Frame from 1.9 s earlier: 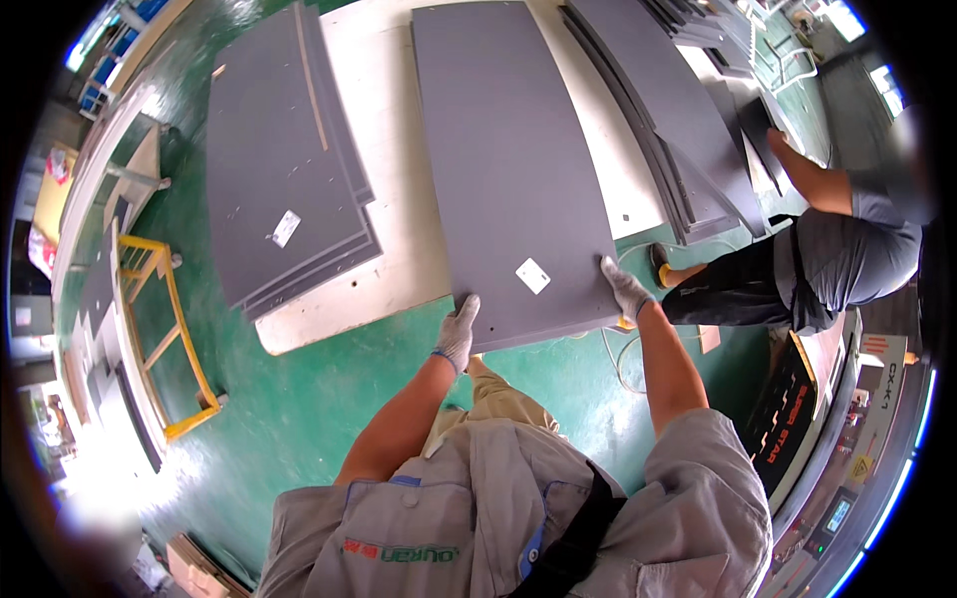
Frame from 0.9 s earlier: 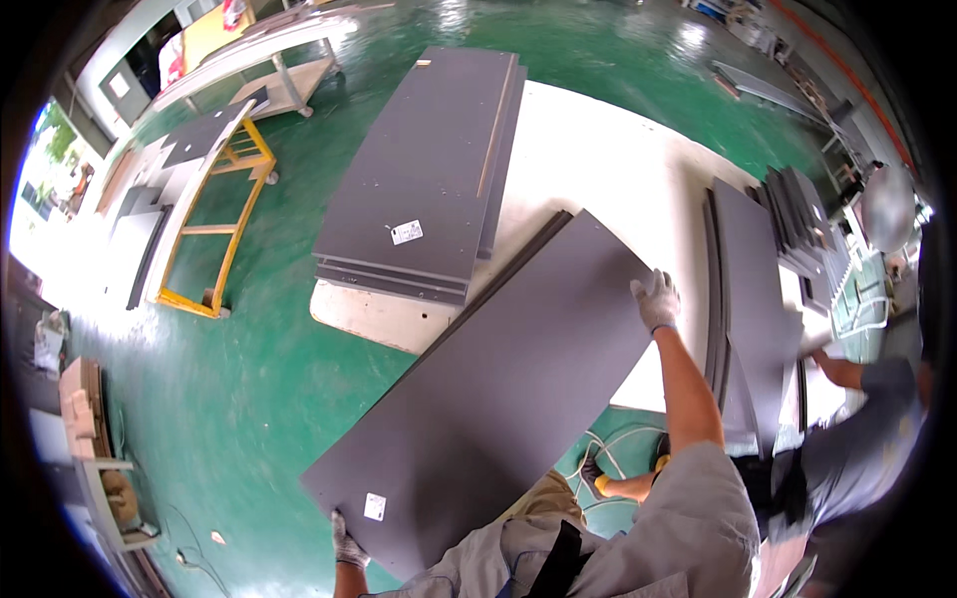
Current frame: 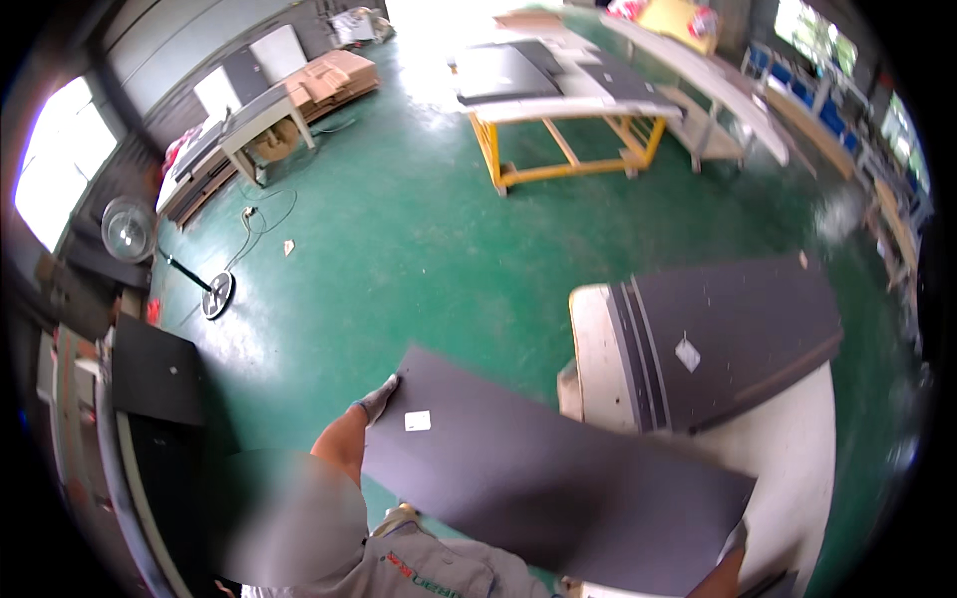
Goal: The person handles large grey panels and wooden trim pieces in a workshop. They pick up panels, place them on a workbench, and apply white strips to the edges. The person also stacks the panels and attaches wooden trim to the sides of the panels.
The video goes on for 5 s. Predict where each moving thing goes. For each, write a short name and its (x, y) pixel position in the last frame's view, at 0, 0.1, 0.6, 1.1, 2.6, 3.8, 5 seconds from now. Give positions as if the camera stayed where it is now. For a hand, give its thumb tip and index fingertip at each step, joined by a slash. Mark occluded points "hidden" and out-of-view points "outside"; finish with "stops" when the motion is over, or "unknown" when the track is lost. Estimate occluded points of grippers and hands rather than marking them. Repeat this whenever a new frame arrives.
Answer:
stack of long grey panels with white label: (546, 486) (521, 483) (396, 412) (310, 269) (243, 142) (240, 130) (241, 144)
left hand: (396, 377)/(399, 390) (375, 385)/(383, 398) (252, 330)/(270, 341) (206, 254)/(217, 268) (192, 196)/(201, 207) (228, 160)/(238, 167) (223, 163)/(233, 169)
right hand: (732, 504)/(736, 509) (715, 509)/(724, 513) (637, 488)/(654, 478) (532, 283)/(548, 279) (288, 87)/(289, 92) (250, 105)/(256, 106) unknown

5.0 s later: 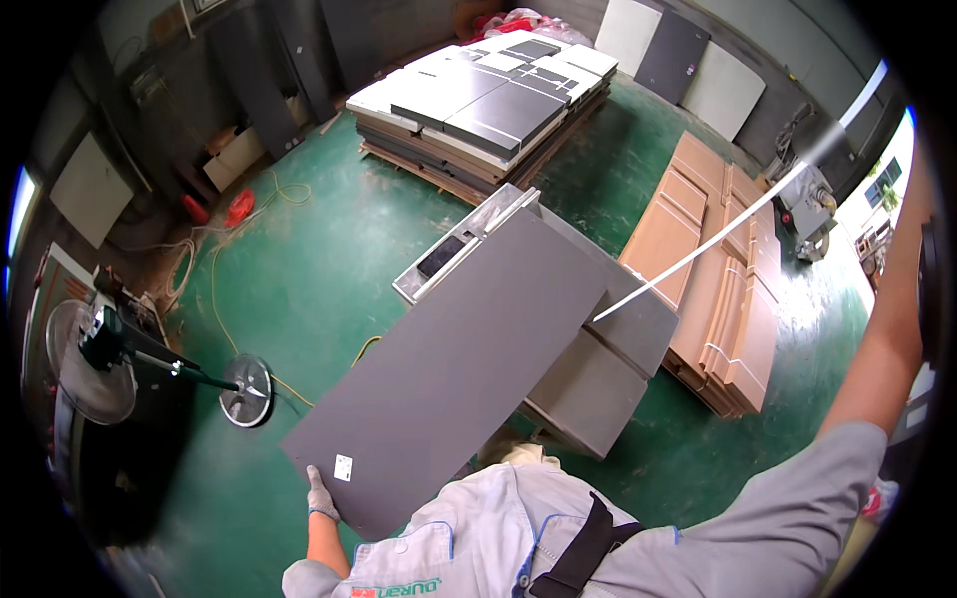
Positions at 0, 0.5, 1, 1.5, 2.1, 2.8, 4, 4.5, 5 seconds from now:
stack of long grey panels with white label: (456, 359) (474, 372) (473, 382) (471, 381) (442, 367) (438, 382) (456, 376) (485, 369) (555, 262)
white plastic strap: hidden (478, 148) (505, 182) (523, 243) (539, 231) (530, 299) (519, 292) (536, 257) (603, 175)
left hand: (307, 465)/(329, 469) (311, 485)/(333, 491) (312, 495)/(333, 499) (313, 492)/(334, 497) (319, 474)/(342, 482) (330, 456)/(350, 459) (321, 423)/(334, 436) (346, 436)/(344, 441) (452, 369)/(481, 321)

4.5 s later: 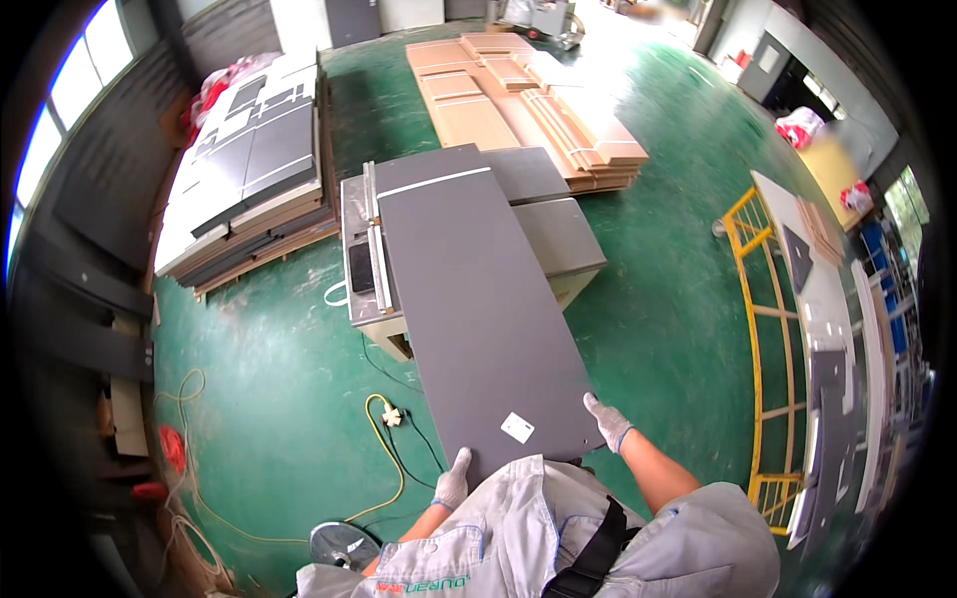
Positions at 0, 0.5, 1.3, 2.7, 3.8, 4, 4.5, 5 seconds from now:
stack of long grey panels with white label: (476, 299) (430, 198) (411, 168) (422, 157) stops
white plastic strap: (434, 181) (405, 116) (396, 92) stops
white plastic strap: hidden (591, 182) (543, 134) (332, 175) (392, 227) (389, 241) (393, 220) (447, 205)
left hand: (465, 456)/(464, 467) (462, 320)/(439, 269) (433, 272)/(417, 235) (298, 246)/(304, 245) (357, 248)/(359, 250) (373, 246)/(376, 249) (318, 252)/(328, 252) (264, 229)/(266, 233)
right hand: (586, 394)/(582, 405) (507, 253)/(519, 274) (523, 152)/(516, 159) (415, 218)/(419, 205) (428, 225)/(430, 212) (425, 225)/(425, 209) (404, 242)/(426, 207) (398, 251)/(433, 219)

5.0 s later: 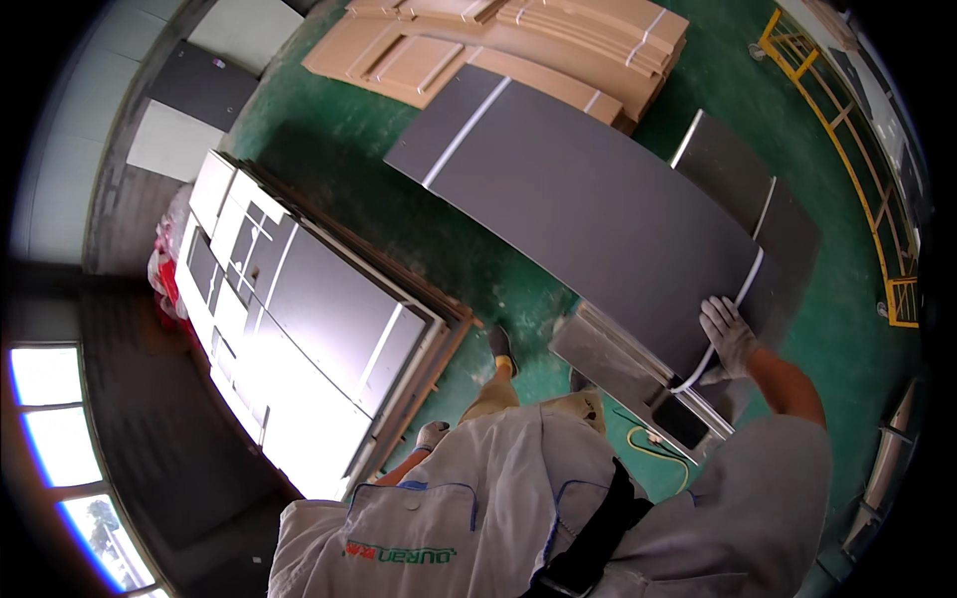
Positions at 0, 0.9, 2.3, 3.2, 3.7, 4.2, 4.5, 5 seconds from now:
stack of long grey panels with white label: (591, 209) (579, 202) (389, 118) (241, 154) (238, 186) (252, 211) (255, 217) (268, 223)
white plastic strap: (465, 132) (471, 124) (321, 154) (250, 215) (258, 208) (270, 231) (274, 243) (301, 251)
white plastic strap: (736, 306) (739, 285) (534, 37) (223, 91) (205, 165) (214, 187) stops
left hand: (444, 428)/(445, 424) (441, 108)/(437, 125) (300, 161)/(316, 171) (255, 267)/(274, 262) (280, 244)/(301, 236) (286, 207)/(299, 204) (284, 218)/(299, 209) (269, 190)/(283, 188)
right hand: (703, 382)/(705, 314) (743, 319)/(768, 343) (600, 19)/(618, 42) (226, 86)/(241, 81) (210, 173)/(219, 161) (220, 185)/(231, 177) (218, 188)/(228, 182) (250, 165)/(250, 159)

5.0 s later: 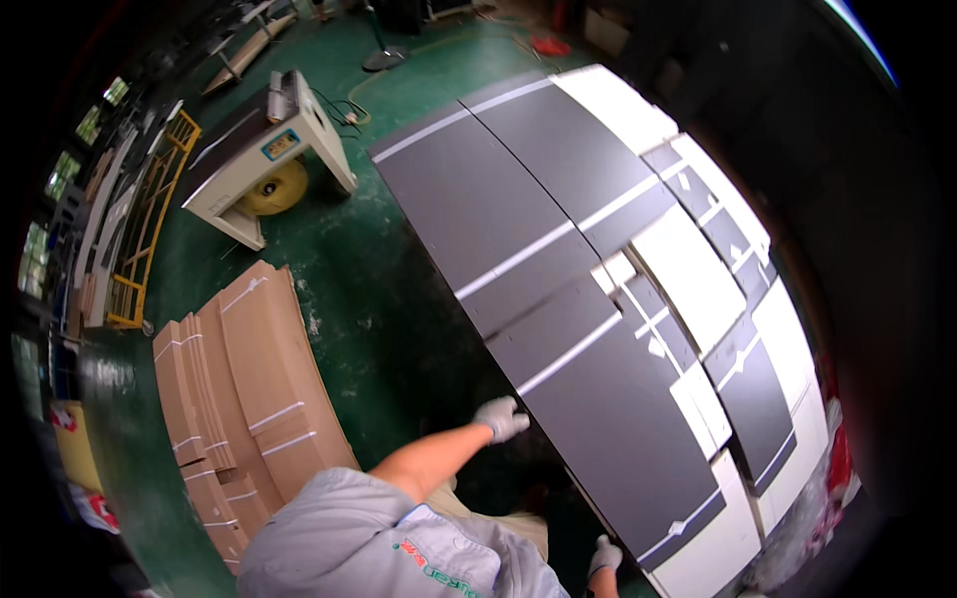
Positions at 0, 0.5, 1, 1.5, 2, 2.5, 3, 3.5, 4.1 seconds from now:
stack of long grey panels with white label: (613, 426) (601, 350) hidden hidden hidden hidden hidden hidden hidden
white plastic strap: (570, 353) (598, 343) hidden hidden hidden hidden hidden hidden hidden
left hand: (531, 421)/(515, 418) (267, 390)/(266, 397) (261, 291)/(262, 299) (240, 107)/(235, 112) outside outside outside outside (237, 66)/(237, 70)
right hand: (598, 535)/(597, 547) (521, 328)/(528, 334) (432, 169)/(434, 171) (438, 121)/(440, 123) (466, 36)/(470, 36) (400, 22)/(402, 26) (320, 20)/(324, 22) (298, 20)/(301, 20) (266, 19)/(266, 20)

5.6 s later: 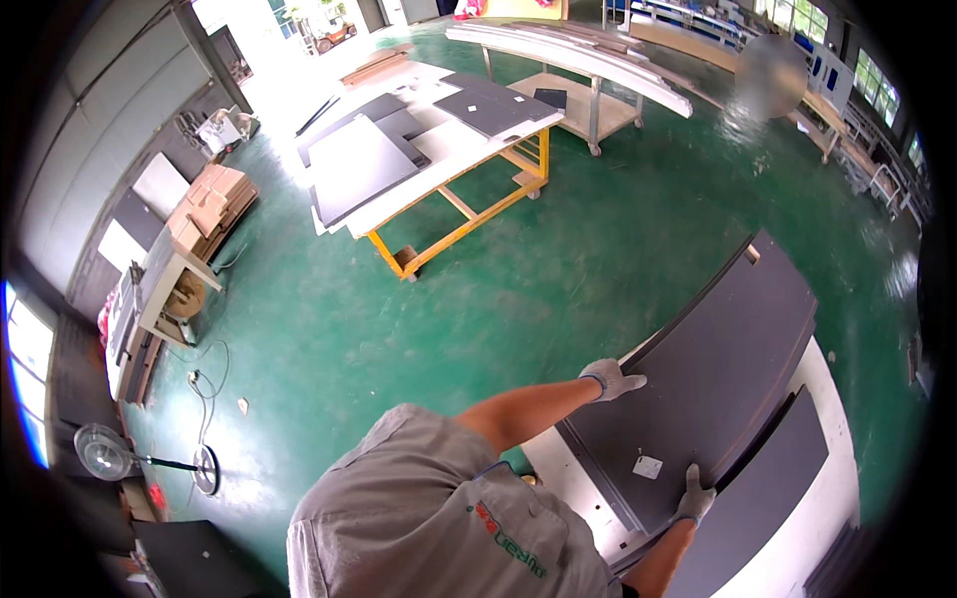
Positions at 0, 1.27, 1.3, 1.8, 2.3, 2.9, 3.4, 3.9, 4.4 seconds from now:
grey panel with square cutout: (703, 381) outside (743, 586) (768, 544) (753, 451) (728, 307) (747, 313) (717, 311) (757, 211)
left hand: (641, 380)/(608, 386) (654, 479)/(636, 470) (663, 487)/(642, 477) (640, 542)/(622, 540) (566, 441)/(544, 447) (555, 424)/(549, 417) (568, 418)/(558, 426) (588, 284)/(581, 288) (724, 269)/(719, 267)
right hand: (691, 465)/(702, 474) (650, 596)/(653, 597) outside (688, 593)/outside (641, 541)/(659, 547) (619, 497)/(640, 510) (616, 480)/(612, 487) (625, 499)/(621, 488) (618, 496)/(605, 492)

